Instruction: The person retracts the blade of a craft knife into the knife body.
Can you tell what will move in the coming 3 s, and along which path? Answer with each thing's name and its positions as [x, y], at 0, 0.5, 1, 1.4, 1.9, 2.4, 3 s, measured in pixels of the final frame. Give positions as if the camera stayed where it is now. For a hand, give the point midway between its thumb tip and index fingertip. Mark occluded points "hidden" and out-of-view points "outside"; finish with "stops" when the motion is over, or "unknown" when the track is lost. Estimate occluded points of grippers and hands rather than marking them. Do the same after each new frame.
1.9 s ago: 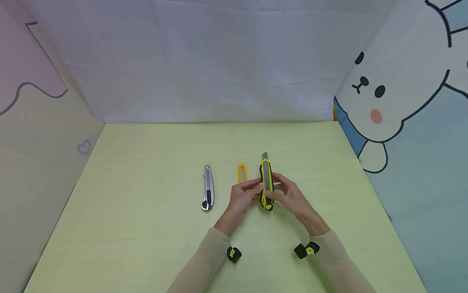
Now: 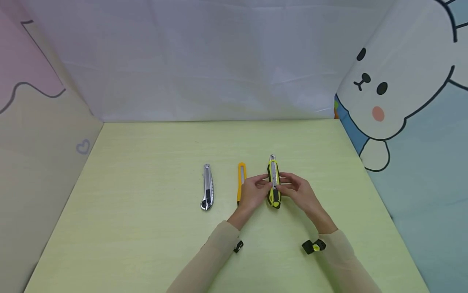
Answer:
right hand: [276, 180] [277, 182] [277, 184] [277, 185] [279, 183] [282, 176] [286, 173]

